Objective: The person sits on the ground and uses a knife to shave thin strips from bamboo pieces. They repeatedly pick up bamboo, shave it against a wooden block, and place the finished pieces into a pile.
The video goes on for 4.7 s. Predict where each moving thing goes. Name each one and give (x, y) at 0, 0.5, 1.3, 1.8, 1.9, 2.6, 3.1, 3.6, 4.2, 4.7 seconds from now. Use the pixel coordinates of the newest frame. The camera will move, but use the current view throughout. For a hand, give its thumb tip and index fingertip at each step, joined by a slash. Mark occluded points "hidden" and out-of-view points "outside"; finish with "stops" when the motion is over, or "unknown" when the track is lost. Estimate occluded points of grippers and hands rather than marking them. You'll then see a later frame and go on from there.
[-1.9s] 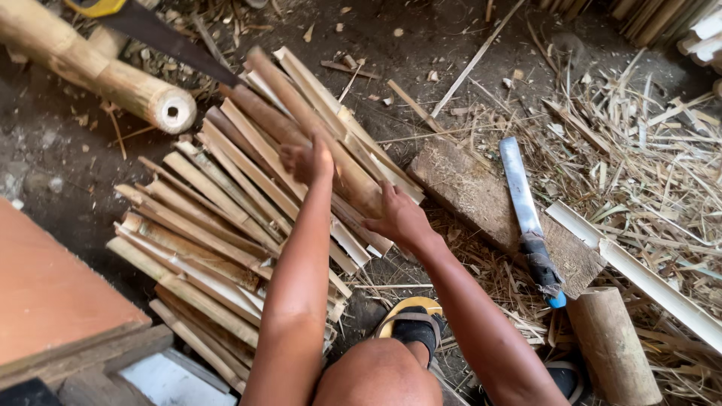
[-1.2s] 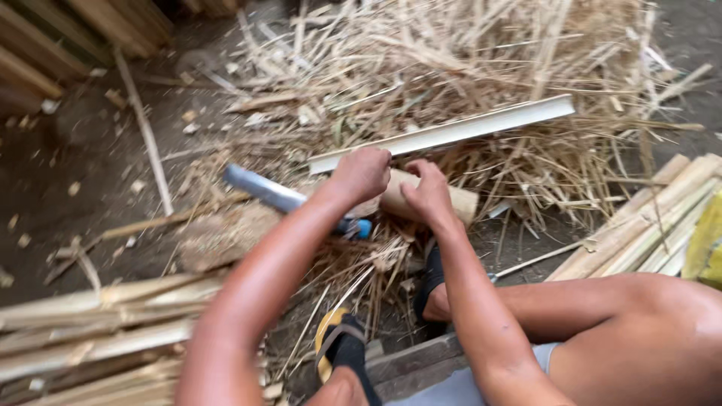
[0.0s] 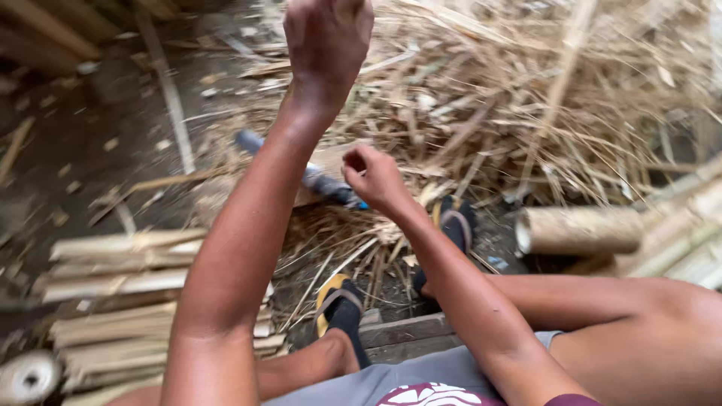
knife with blue-tipped handle: (307, 175) (334, 194) (287, 173) (358, 209) (358, 204) (315, 153) stops
white split bamboo slat: hidden (124, 149) (89, 173) (174, 190) (146, 166) (171, 213) (128, 290) (170, 266) stops
pale split bamboo slat: hidden hidden hidden hidden hidden hidden hidden (153, 370) (153, 370) (87, 405)
left hand: (369, 0)/outside (152, 145)/(163, 142) outside/(41, 189) (36, 189)/(53, 181) (112, 173)/(91, 169) (179, 219)/(170, 226) (92, 339)/(82, 347) (172, 386)/(146, 394) (184, 397)/outside (108, 397)/(105, 399)
right hand: (348, 170)/(351, 159) (334, 221)/(340, 210) (311, 247)/(317, 237) (361, 239)/(369, 224) (360, 234)/(367, 223) (259, 212)/(258, 187) (182, 317)/(164, 316) (226, 367)/(211, 373) (229, 345)/(205, 355) (168, 369)/(161, 349)

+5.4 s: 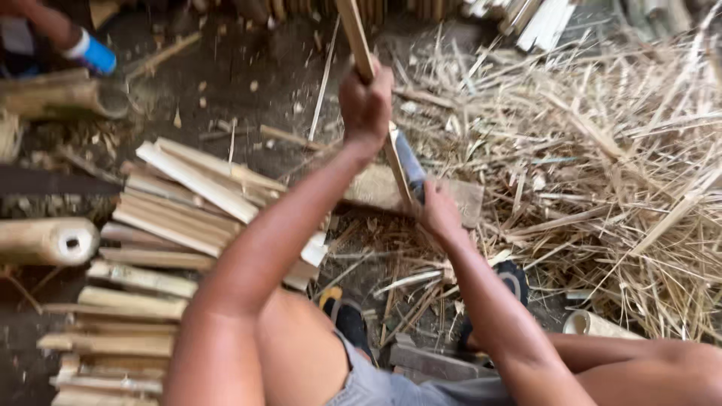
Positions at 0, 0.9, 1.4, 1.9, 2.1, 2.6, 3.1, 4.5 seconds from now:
knife with blue-tipped handle: (415, 178) (397, 199) (422, 218) (387, 196) (383, 204) (391, 219) (397, 211) (433, 227)
pale split bamboo slat: (375, 96) (342, 151) (335, 142) (368, 196) (353, 197) (337, 199) (308, 180) (311, 167)
left hand: (383, 77)/(378, 89) (312, 91)/(314, 103) (297, 98)/(307, 106) (341, 191)/(337, 180) (325, 197)/(313, 189) (294, 198)/(293, 186) (241, 155)/(255, 157) (223, 131)/(242, 131)
right hand: (420, 203)/(424, 184) (413, 244)/(418, 233) (424, 248)/(431, 238) (415, 260)/(426, 243) (402, 267)/(416, 252) (399, 255)/(408, 242) (397, 241)/(404, 233) (433, 254)/(441, 246)

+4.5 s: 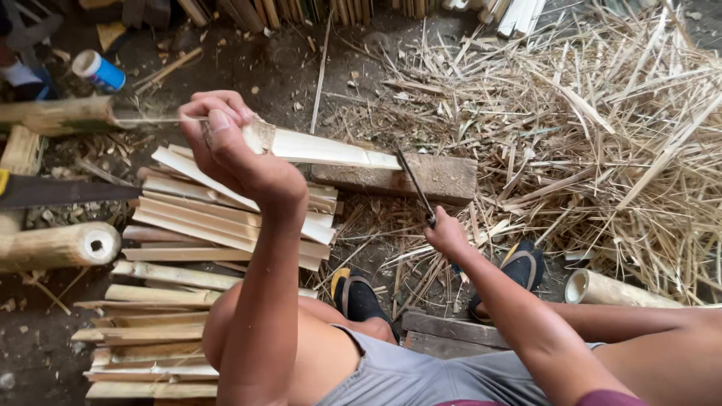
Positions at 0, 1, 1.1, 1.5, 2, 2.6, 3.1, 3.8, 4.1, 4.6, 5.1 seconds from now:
knife with blue-tipped handle: (426, 208) (368, 179) (351, 184) (382, 184) (352, 193) (417, 204) (416, 198) (361, 187) (393, 185) (422, 188) (399, 183)
pale split bamboo slat: (299, 147) (313, 157) (313, 166) (313, 156) (314, 157) (303, 151) (293, 150) (301, 150) (294, 146) (293, 145) (305, 150)
left hand: (211, 113)/(229, 113) (232, 122)/(269, 131) (231, 122)/(265, 129) (216, 121)/(252, 132) (222, 117)/(256, 131) (189, 102)/(231, 120) (154, 125)/(236, 138) (180, 124)/(252, 148) (172, 110)/(248, 134) (180, 99)/(235, 132) (248, 94)/(271, 142)
right hand: (428, 233)/(436, 225) (382, 229)/(389, 221) (375, 232)/(384, 219) (403, 238)/(409, 226) (379, 238)/(389, 231) (410, 223)/(416, 213) (420, 227)/(424, 218) (379, 249)/(391, 237) (394, 218)/(402, 206) (422, 212)/(430, 202) (403, 217)/(409, 212)

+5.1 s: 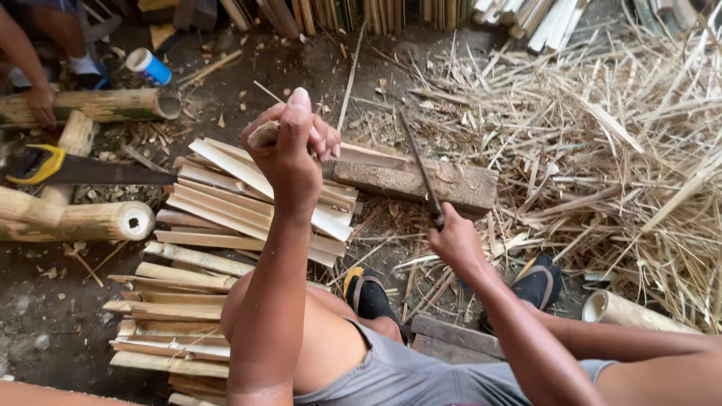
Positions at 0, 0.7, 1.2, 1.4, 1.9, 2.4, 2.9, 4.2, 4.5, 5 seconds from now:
knife with blue-tipped handle: (429, 189) (426, 189) (453, 210) (425, 188) (415, 186) (426, 190) (438, 192) (445, 211) (467, 211) (479, 230)
pale split bamboo slat: (344, 152) (325, 142) (349, 130) (365, 133) (353, 128) (343, 126) (333, 117) (340, 108) (388, 171) (349, 95)
left hand: (297, 96)/(313, 142) (263, 89)/(281, 133) (333, 96)/(318, 80) (357, 123)/(342, 119) (341, 115)/(325, 115) (321, 99)/(303, 105) (311, 86)/(294, 97) (314, 55)/(306, 54) (374, 117)/(398, 141) (396, 129)/(409, 132)
right hand: (431, 224)/(437, 219) (437, 233)/(446, 219) (454, 234)/(463, 227) (438, 242)/(447, 236) (425, 243)/(430, 236) (436, 226)/(439, 220) (452, 230)/(451, 214) (451, 232)/(456, 219) (463, 229)/(468, 229) (472, 249)/(484, 244)

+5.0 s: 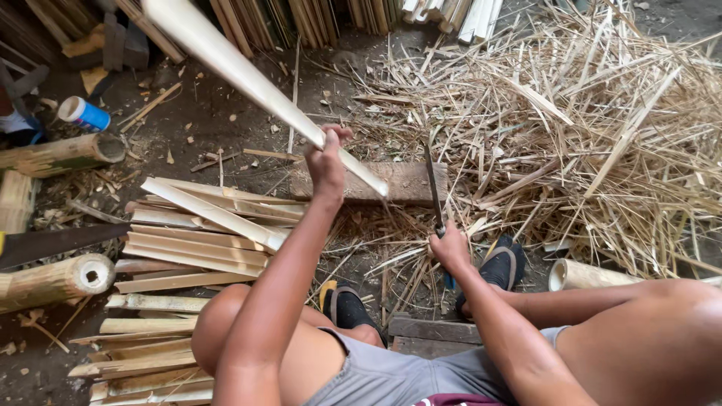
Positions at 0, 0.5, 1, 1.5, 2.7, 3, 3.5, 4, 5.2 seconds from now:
knife with blue-tipped handle: (438, 217) (399, 212) (334, 217) (380, 197) (371, 203) (390, 211) (404, 206) (352, 206) (380, 211)
pale split bamboo slat: (282, 107) (285, 154) (282, 167) (259, 155) (264, 140) (262, 142) (261, 137) (282, 159) (261, 154)
left hand: (334, 133)/(346, 133) (187, 107)/(221, 139) (176, 122)/(210, 148) (168, 116)/(199, 142) (172, 99)/(201, 131) (166, 95)/(202, 129) (173, 100)/(199, 124) (213, 131)/(238, 158) (167, 114)/(199, 143)
right hand: (434, 236)/(444, 229) (403, 240)/(407, 232) (356, 247)/(364, 233) (385, 231)/(385, 218) (386, 225)/(393, 218) (395, 225)/(402, 223) (412, 238)/(416, 231) (366, 239)/(376, 229) (390, 226)/(393, 219)

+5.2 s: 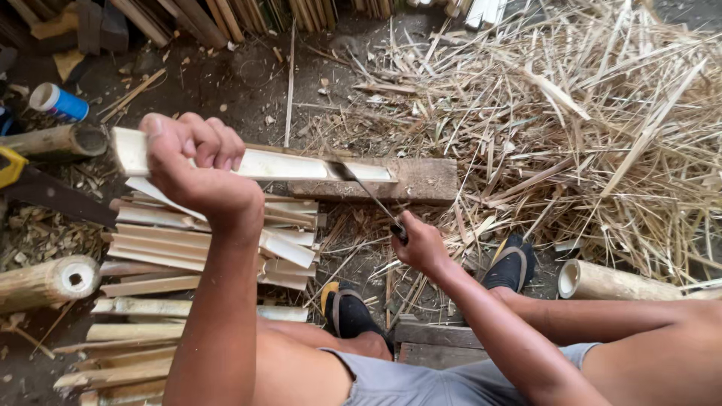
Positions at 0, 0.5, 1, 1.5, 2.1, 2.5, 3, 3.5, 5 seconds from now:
knife with blue-tipped handle: (386, 211) (418, 202) (417, 205) (384, 198) (397, 207) (406, 209) (413, 211) (405, 203) (339, 183)
pale split bamboo slat: (262, 165) (266, 146) (251, 137) (248, 169) (242, 167) (261, 151) (237, 155) (247, 126) (246, 139)
left hand: (153, 124)/(191, 155) (158, 116)/(205, 137) (146, 135)/(202, 131) (148, 116)/(190, 160) (157, 107)/(182, 149) (193, 96)/(213, 135) (142, 87)/(171, 122) (208, 82)/(200, 100) (203, 90)/(213, 99)
right hand: (397, 227)/(400, 219) (422, 238)/(430, 227) (423, 236)/(426, 205) (387, 239)/(384, 198) (408, 238)/(402, 203) (406, 232)/(401, 198) (416, 224)/(413, 199) (405, 225)/(401, 200) (356, 223)/(351, 199)

